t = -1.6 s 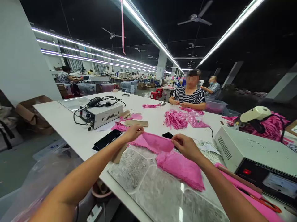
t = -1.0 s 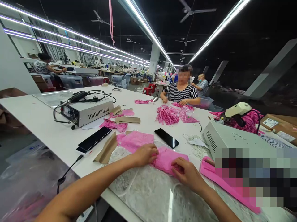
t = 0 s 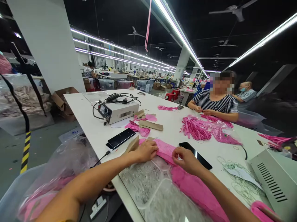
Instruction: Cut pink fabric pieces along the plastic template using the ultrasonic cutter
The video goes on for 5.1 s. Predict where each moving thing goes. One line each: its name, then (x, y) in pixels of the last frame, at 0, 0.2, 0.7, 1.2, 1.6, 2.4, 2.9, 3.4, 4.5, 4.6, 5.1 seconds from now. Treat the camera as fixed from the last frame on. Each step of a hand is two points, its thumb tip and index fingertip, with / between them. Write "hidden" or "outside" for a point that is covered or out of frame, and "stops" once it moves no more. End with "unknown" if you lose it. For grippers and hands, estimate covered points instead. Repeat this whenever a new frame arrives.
pink lace fabric piece: hidden hidden hidden hidden (202, 181) (205, 184) (203, 184) (202, 185) outside stops
left hand: (157, 153)/(157, 153) (158, 142)/(158, 138) (154, 146)/(155, 142) (157, 153)/(158, 155) (186, 182)/(185, 184) (192, 183)/(190, 178) (192, 185)/(189, 179) (195, 174)/(193, 170) (185, 185)/(184, 188) (184, 184)/(183, 188) (187, 186)/(185, 185)
right hand: (174, 158)/(174, 160) (174, 147)/(175, 148) (169, 153)/(172, 156) (189, 169)/(189, 172) (197, 190)/(197, 193) (198, 186)/(201, 197) (201, 187)/(203, 198) (212, 191)/(203, 181) (202, 198)/(197, 196) stops

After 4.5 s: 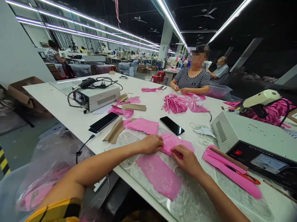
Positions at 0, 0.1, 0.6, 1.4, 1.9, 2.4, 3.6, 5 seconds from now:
pink lace fabric piece: (175, 143) (176, 143) (174, 143) (176, 144) (173, 149) (203, 148) outside outside
left hand: (161, 148)/(161, 150) (161, 147)/(160, 150) (163, 148)/(162, 148) (163, 147)/(161, 147) (166, 144)/(165, 144) (192, 150)/(188, 148) (202, 193)/(203, 193) (216, 157)/(215, 152)
right hand: (172, 152)/(170, 152) (173, 152)/(170, 152) (173, 152)/(170, 152) (165, 146)/(164, 148) (177, 139)/(177, 142) (206, 137)/(204, 140) outside (232, 170)/(232, 167)

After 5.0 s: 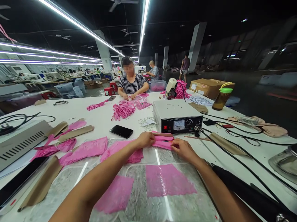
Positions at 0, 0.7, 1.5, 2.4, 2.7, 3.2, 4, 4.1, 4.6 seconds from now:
sheer pink mesh piece: (162, 141) (162, 142) (169, 170) (160, 173) (159, 172) (158, 170) stops
sheer pink mesh piece: (162, 141) (162, 142) (169, 172) (160, 173) (159, 172) (158, 172) stops
left hand: (157, 142)/(157, 138) (156, 146)/(156, 144) (155, 177)/(155, 181) (188, 192)/(187, 189) (184, 185)/(186, 189) (182, 181)/(186, 188) (184, 182)/(189, 187) (185, 183)/(190, 187) (184, 184)/(192, 189)
right hand: (168, 145)/(169, 143) (164, 143)/(166, 141) (190, 168)/(176, 163) (191, 176)/(185, 174) (193, 177)/(187, 174) (192, 185)/(189, 188) (191, 181)/(191, 190) stops

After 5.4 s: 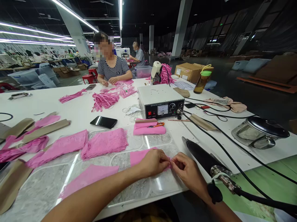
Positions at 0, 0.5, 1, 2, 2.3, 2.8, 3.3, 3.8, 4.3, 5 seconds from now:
sheer pink mesh piece: (141, 155) (141, 156) (159, 162) (87, 182) (76, 186) (63, 203) (74, 195) (73, 194) (73, 195) (82, 195)
sheer pink mesh piece: (141, 157) (141, 157) (152, 164) stops
left hand: (167, 164)/(171, 168) (165, 163)/(171, 167) (161, 156)/(164, 159) (90, 164)/(86, 170) (84, 170)/(82, 175) (61, 204)/(67, 201) (78, 205)/(84, 198) (80, 192)/(87, 192) (76, 208)/(85, 198) (87, 203)/(96, 188)
right hand: (170, 160)/(173, 168) (171, 162)/(171, 169) (175, 161)/(176, 168) (125, 180)/(125, 182) (118, 180)/(119, 186) (110, 199)/(107, 205) (119, 184)/(118, 189) (120, 180)/(118, 185) (120, 189)/(117, 193) (122, 167)/(121, 170)

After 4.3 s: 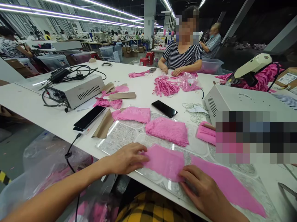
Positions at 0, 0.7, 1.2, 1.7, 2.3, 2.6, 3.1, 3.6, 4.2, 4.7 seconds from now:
sheer pink mesh piece: (163, 162) (164, 165) (164, 163) (164, 163) (163, 163) (164, 162) (165, 156) stops
sheer pink mesh piece: (227, 184) (227, 184) (227, 184) (227, 184) (227, 184) (227, 184) (227, 184) (218, 178) (221, 178) (222, 178)
left hand: (144, 165)/(148, 161) (151, 167)/(156, 159) (148, 169)/(156, 157) (148, 169)/(156, 157) (148, 170)/(155, 157) (147, 169)/(155, 158) (146, 167)/(155, 156) (185, 183)/(196, 173) (191, 185)/(200, 172) (191, 183)/(197, 171)
right hand: (183, 179)/(179, 180) (182, 158)/(178, 159) (181, 153)/(179, 157) (179, 152)/(178, 157) (178, 152)/(176, 156) (179, 150)/(177, 154) (195, 168)/(191, 169) (252, 190)/(242, 184) (252, 196)/(245, 186) (250, 198)/(243, 187)

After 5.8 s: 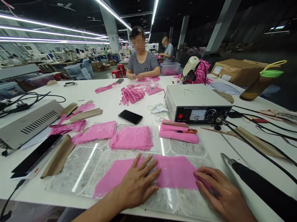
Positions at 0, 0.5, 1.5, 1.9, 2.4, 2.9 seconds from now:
sheer pink mesh piece: (175, 172) (177, 171) (188, 176) stops
black handheld ultrasonic cutter: (262, 186) (262, 186) outside outside outside outside
left hand: (155, 187)/(160, 171) (154, 182)/(161, 168) (174, 177)/(183, 173) (190, 180)/(203, 182) (190, 180)/(203, 183) (189, 181)/(202, 185)
right hand: (199, 181)/(194, 173) (208, 182)/(202, 176) unknown

